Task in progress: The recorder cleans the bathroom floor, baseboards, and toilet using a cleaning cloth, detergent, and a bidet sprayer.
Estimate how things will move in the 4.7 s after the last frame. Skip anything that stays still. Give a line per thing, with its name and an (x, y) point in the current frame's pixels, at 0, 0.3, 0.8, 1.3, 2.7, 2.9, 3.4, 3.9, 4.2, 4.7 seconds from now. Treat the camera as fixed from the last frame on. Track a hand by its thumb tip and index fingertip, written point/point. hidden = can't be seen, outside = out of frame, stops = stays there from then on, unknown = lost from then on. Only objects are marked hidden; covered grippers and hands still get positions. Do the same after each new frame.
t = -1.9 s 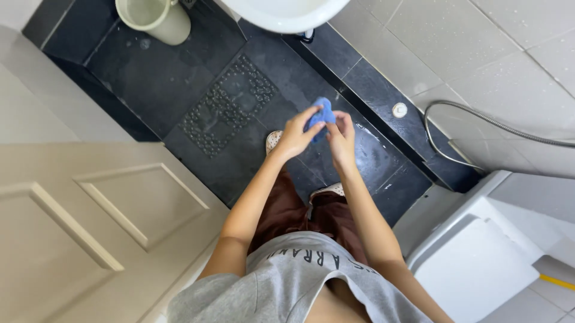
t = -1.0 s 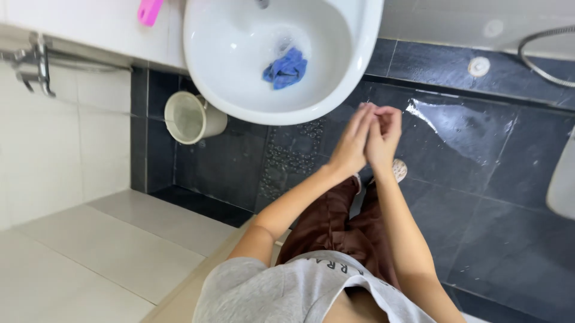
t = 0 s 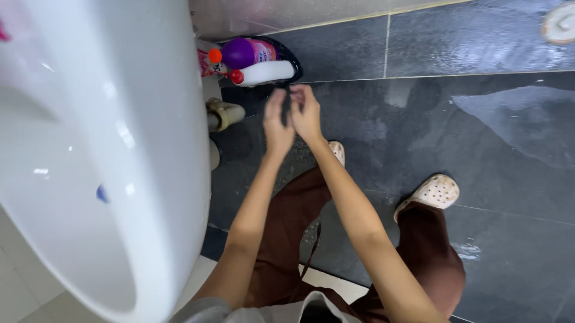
white detergent bottle with blue label: (267, 72) (267, 72) (256, 83) outside hidden hidden hidden hidden hidden hidden
red bottle cap: (236, 77) (236, 77) (234, 100) (534, 291) hidden hidden hidden hidden hidden hidden
left hand: (290, 113)/(284, 90) (257, 92)/(239, 76) (243, 97)/(232, 84) outside/(511, 298) unknown
right hand: (296, 98)/(295, 88) (259, 91)/(251, 62) (259, 94)/(253, 76) outside/(542, 307) unknown

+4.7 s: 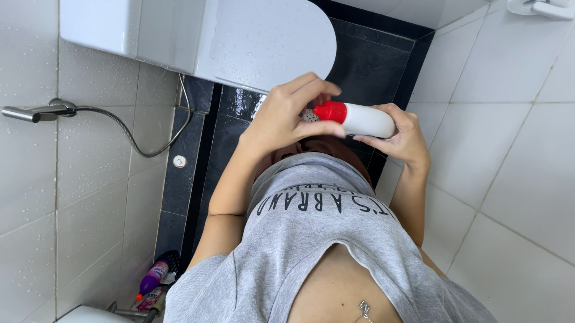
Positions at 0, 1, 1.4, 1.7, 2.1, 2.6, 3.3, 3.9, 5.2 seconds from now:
white detergent bottle with blue label: (368, 121) (377, 114) (326, 98) (238, 80) (138, 56) (122, 28) (197, 30) (331, 84) (349, 90)
red bottle cap: (331, 111) (332, 87) (298, 75) (205, 66) (94, 44) (76, 17) (90, 20) stops
white toilet lid: (272, 43) (272, 43) (272, 43) (272, 43) (272, 43) (272, 43) (272, 43) (272, 43) (278, 53)
left hand: (339, 135)/(329, 102) (331, 97)/(333, 73) (296, 86)/(297, 64) (209, 75)/(199, 54) (103, 50)/(87, 36) (85, 21)/(63, 1) (175, 22)/(161, 1) (324, 75)/(325, 59) (327, 81)/(330, 76)
right hand: (356, 138)/(370, 112) (369, 134)/(373, 99) (329, 115)/(325, 82) (249, 91)/(230, 55) (152, 63)/(128, 47) (126, 31)/(114, 14) (211, 47)/(214, 28) (327, 93)/(338, 80) (350, 96)/(353, 83)

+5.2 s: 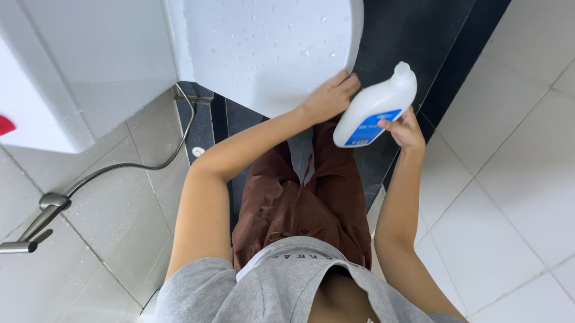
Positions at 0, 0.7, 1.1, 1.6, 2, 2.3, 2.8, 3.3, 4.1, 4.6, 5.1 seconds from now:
white detergent bottle with blue label: (376, 109) (150, 122) (127, 109) (285, 90) (314, 115) (314, 117) (300, 106) (294, 130) (305, 111) (327, 131) (315, 107)
white toilet lid: (271, 49) (116, 0) (88, 28) (143, 125) stops
left hand: (344, 95)/(348, 86) (129, 110)/(126, 111) (80, 101)/(75, 97) (231, 106)/(218, 80) (301, 119)/(296, 97) (302, 119)/(296, 100) (286, 109)/(279, 92) (284, 131)/(280, 121) (295, 114)/(293, 100) (314, 132)/(312, 121) (303, 111)/(301, 97)
right hand: (377, 122)/(383, 93) (160, 135)/(134, 78) (135, 117)/(114, 70) (280, 95)/(295, 82) (315, 106)/(328, 104) (316, 102)/(328, 102) (296, 88)/(310, 88) (286, 117)/(300, 116) (300, 96)/(317, 95) (322, 119)/(338, 119) (311, 92)/(328, 89)

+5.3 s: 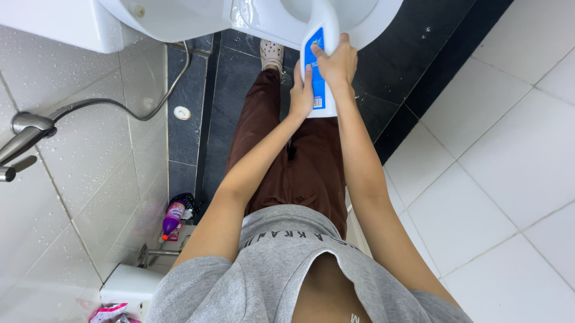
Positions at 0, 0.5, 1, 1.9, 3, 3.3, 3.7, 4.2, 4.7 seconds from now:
white detergent bottle with blue label: (319, 61) (356, 48) (338, 87) (358, 85) (197, 110) (58, 71) outside outside outside
left hand: (309, 67)/(304, 57) (342, 45)/(336, 36) (329, 89)/(324, 82) (347, 84)/(337, 69) (212, 143)/(164, 104) (91, 116)/(17, 77) outside outside outside
right hand: (315, 44)/(334, 41) (358, 22)/(378, 22) (336, 72)/(352, 74) (360, 65)/(371, 67) (217, 124)/(191, 75) (97, 87)/(34, 10) outside outside outside

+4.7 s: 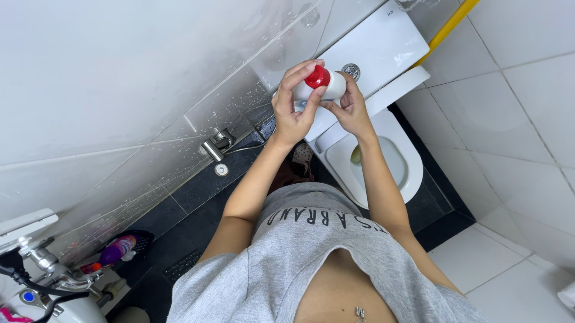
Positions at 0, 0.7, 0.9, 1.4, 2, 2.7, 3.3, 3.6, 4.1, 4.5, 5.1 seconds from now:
white detergent bottle with blue label: (329, 87) (326, 80) (331, 82) (325, 90) (324, 91) (322, 100) (329, 81) (300, 71) (295, 76) stops
red bottle cap: (316, 76) (316, 68) (325, 67) (312, 82) (319, 88) (334, 108) (337, 53) (301, 46) stops
left hand: (323, 87)/(311, 66) (324, 78)/(312, 54) (328, 83)/(309, 46) (328, 87)/(305, 75) (331, 98)/(321, 69) (334, 124)/(343, 93) (332, 120)/(314, 87) (297, 100)/(286, 78) (305, 115)/(302, 105) (331, 100)/(342, 73) (334, 91)/(344, 67)
right hand: (322, 105)/(332, 74) (321, 104)/(333, 61) (321, 98)/(327, 70) (316, 105)/(324, 81) (319, 110)/(326, 83) (330, 113)/(331, 84) (316, 98)/(345, 88) (294, 107)/(319, 80) (325, 99)/(328, 81) (344, 91)/(350, 69) (354, 81)/(351, 78)

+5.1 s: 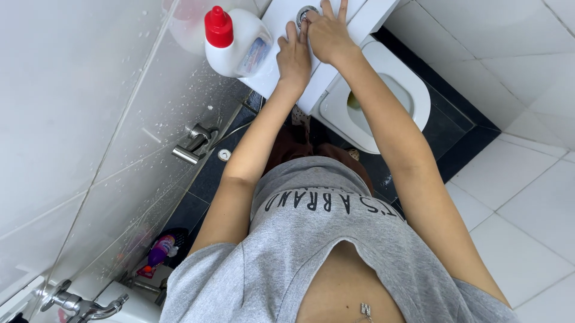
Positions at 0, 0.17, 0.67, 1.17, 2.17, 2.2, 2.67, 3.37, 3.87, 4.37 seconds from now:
left hand: (300, 50)/(302, 19) (296, 51)/(302, 17) (296, 53)/(302, 16) (341, 63)/(338, 59) (406, 155)/(420, 147) (407, 156)/(420, 148) (376, 133)/(383, 120) (292, 115)/(290, 102) (268, 230)/(258, 227) outside
right hand: (317, 32)/(314, 29) (323, 37)/(316, 37) (324, 42)/(313, 34) (365, 72)/(365, 79) (414, 148)/(411, 135) (415, 150)/(413, 135) (396, 144)/(395, 124) (280, 49)/(291, 56) (284, 182)/(282, 182) outside

